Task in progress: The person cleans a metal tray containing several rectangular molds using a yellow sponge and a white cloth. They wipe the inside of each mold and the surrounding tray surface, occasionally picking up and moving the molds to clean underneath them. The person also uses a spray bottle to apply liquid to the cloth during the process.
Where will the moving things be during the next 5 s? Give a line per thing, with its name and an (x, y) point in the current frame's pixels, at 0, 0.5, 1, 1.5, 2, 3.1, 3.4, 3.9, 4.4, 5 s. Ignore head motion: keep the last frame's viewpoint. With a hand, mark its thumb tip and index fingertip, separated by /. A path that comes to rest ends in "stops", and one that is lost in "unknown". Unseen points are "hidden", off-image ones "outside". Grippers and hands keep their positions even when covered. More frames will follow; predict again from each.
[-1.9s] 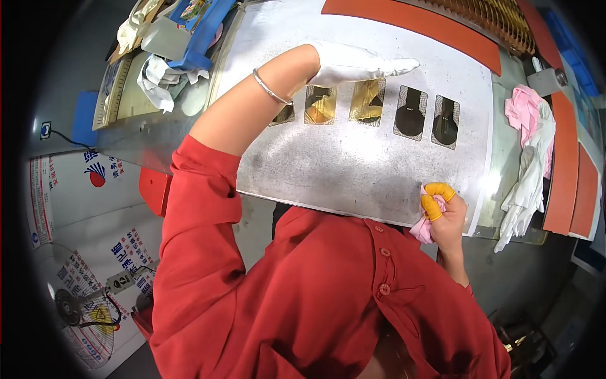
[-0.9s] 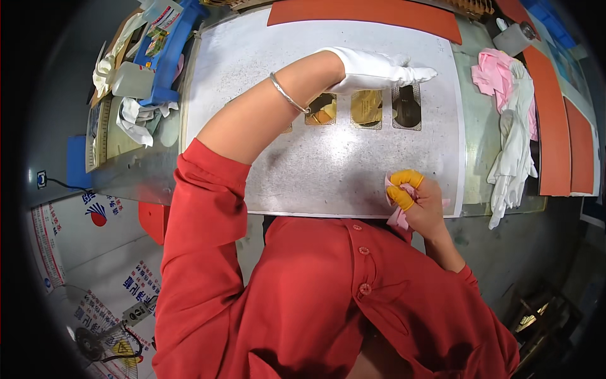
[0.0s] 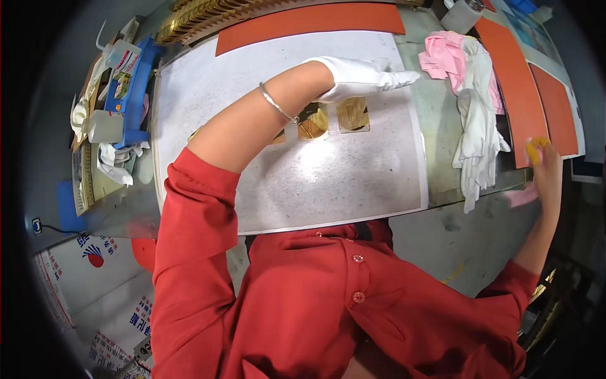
small pink cloth: (523, 194) (522, 124) (531, 124) stops
white cloth with round pad: (476, 161) (476, 161) (473, 156) (318, 170) (298, 182) (116, 130) (115, 150) (101, 108) (98, 102) (131, 98)
left hand: (423, 87)/(388, 72) (336, 111)/(323, 65) (387, 146)/(380, 101) (346, 166)/(346, 110) (305, 187)/(309, 169) (111, 157)/(130, 128) (108, 149)/(107, 142) (119, 121)/(104, 124) (120, 122)/(107, 125) (95, 142)/(74, 149)
right hand: (527, 140)/(528, 140) (515, 94)/(520, 94) (470, 114)/(477, 108) (334, 159)/(334, 141) (295, 191)/(279, 125) (147, 146)/(137, 139) (107, 111)/(106, 110) (94, 73)/(90, 78) (91, 73)/(87, 78) (110, 53)/(98, 69)

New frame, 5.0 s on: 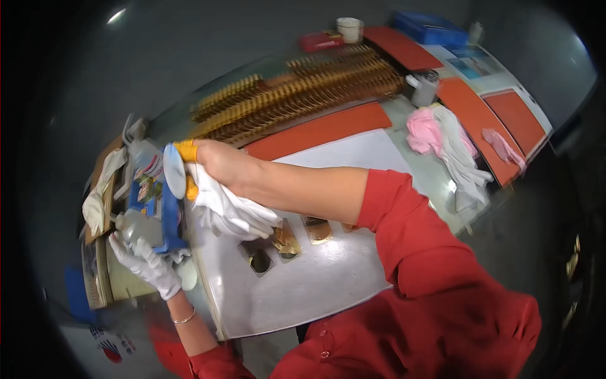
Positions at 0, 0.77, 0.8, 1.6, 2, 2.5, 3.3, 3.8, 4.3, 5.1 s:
white cloth with round pad: (216, 199) (463, 197) (463, 198) (426, 225) (407, 208) (411, 224) (420, 245) (404, 232) (388, 230) (401, 260)
left hand: (143, 233)/(114, 233) (441, 137)/(450, 130) (442, 138)/(450, 131) (375, 224)/(355, 184) (375, 217)/(352, 182) (376, 216)/(363, 181) (379, 231)/(360, 180) (346, 231)/(326, 187) (349, 230)/(330, 190) (354, 244)/(333, 191)
right hand: (176, 146)/(164, 159) (453, 166)/(455, 163) (454, 171)/(456, 168) (388, 198)/(392, 189) (372, 180)/(375, 175) (375, 194)/(383, 190) (381, 215)/(393, 211) (366, 201)/(373, 193) (351, 199)/(354, 192) (358, 231)/(368, 226)

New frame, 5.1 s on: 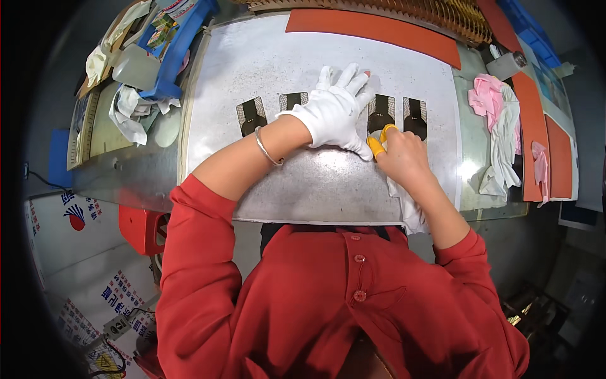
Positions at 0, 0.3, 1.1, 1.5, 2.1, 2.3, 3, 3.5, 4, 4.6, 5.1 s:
white cloth with round pad: (405, 199) (407, 202) (368, 156) (365, 176) (361, 164) (340, 134) (339, 168) (342, 185) (300, 142) (293, 185) (409, 225)
left hand: (366, 155)/(368, 89) (344, 144)/(345, 80) (331, 134)/(325, 83) (325, 142)/(327, 83) (286, 140)/(272, 84) (286, 141)/(269, 91) (289, 144)/(285, 92) (263, 146)/(242, 83) (255, 147)/(232, 101) (246, 158)/(239, 98) (318, 146)/(307, 76)
right hand: (376, 144)/(388, 144) (376, 151)/(389, 146) (339, 106)/(347, 103) (339, 126)/(346, 125) (318, 114)/(327, 107) (299, 93)/(308, 89) (301, 123)/(312, 120) (292, 148)/(305, 136) (257, 107)/(263, 101) (254, 145)/(258, 142) (391, 184)/(387, 182)

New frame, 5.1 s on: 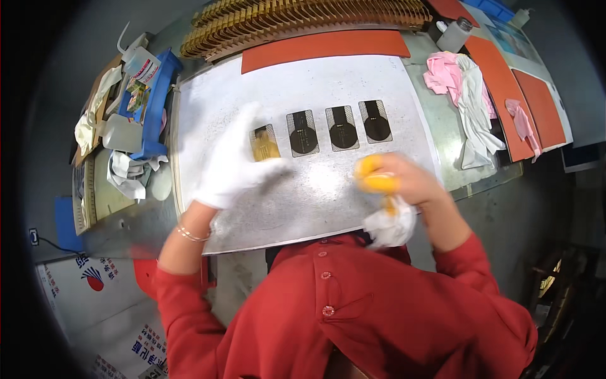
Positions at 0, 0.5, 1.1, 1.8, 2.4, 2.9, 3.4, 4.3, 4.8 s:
white cloth with round pad: (390, 221) (450, 195) (453, 195) (451, 197) (452, 198) (466, 188) stops
rectangular gold metal plate: (264, 143) (264, 143) (264, 143) (264, 143) (264, 143) (274, 142) (284, 141) (263, 149) (262, 148)
rectangular gold metal plate: (375, 121) (384, 127) (398, 130) (387, 122) stops
left hand: (289, 170)/(264, 110) (381, 143)/(391, 111) (403, 149)/(400, 106) (346, 152)/(350, 105) (328, 164)/(320, 105) (305, 161)/(318, 116) (303, 167)/(291, 114) (264, 174)/(251, 129) (240, 184)/(236, 148)
right hand: (361, 187)/(359, 186) (455, 151)/(450, 151) (459, 154)/(453, 153) (457, 156)/(453, 154) (458, 156)/(454, 154) (480, 154)/(472, 153) (483, 152)/(471, 146) (469, 149)/(463, 142) (472, 151)/(466, 144)

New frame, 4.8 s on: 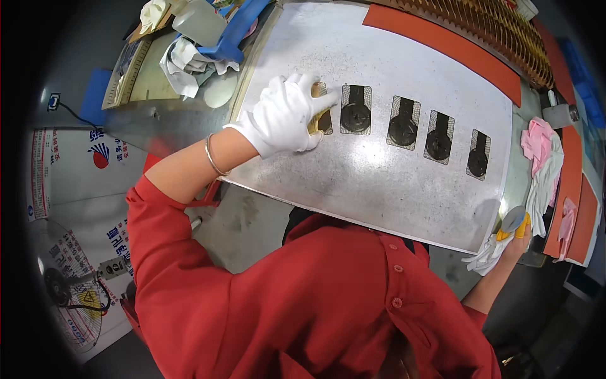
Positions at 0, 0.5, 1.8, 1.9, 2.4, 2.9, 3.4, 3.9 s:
small pink cloth: (567, 224) (567, 224) (567, 224) (567, 224) (567, 224) (567, 224) (566, 233) (534, 238)
white cloth with round pad: (493, 248) (495, 246) (499, 246) (499, 246) (499, 245) (520, 233) stops
rectangular gold metal plate: (321, 109) (300, 113) stops
left hand: (313, 131)/(329, 93) (296, 141)/(297, 92) (297, 85)/(304, 88) (299, 86)/(309, 87) (292, 83)/(309, 75) (280, 67)/(293, 71) (377, 62)/(366, 32) (567, 214)/(564, 192)
right hand: (520, 221)/(519, 211) (521, 221)/(521, 209) (526, 221)/(522, 213) (527, 220)/(524, 211) (524, 208)/(526, 203) (576, 207)/(582, 197) (574, 214)/(573, 208) (559, 198)/(563, 180)

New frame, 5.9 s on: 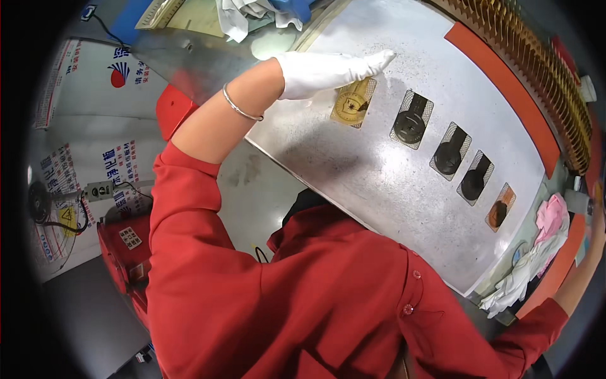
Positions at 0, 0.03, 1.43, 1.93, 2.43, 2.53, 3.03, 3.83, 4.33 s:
small pink cloth: hidden hidden (445, 127) hidden hidden hidden hidden (413, 201) (427, 133)
left hand: (380, 63)/(378, 68) (377, 60)/(377, 67) (340, 124)/(351, 70) (341, 121)/(351, 67) (395, 79)/(406, 63) (405, 81)/(412, 66) (423, 90)/(423, 68) (381, 82)/(386, 69) (338, 120)/(346, 73)
right hand: (594, 184)/(597, 181) (594, 184)/(597, 181) (367, 84)/(370, 81) (371, 78)/(374, 72) (414, 82)/(418, 74) (420, 92)/(421, 83) (401, 151)/(406, 145) (382, 146)/(388, 143) (353, 105)/(352, 101)

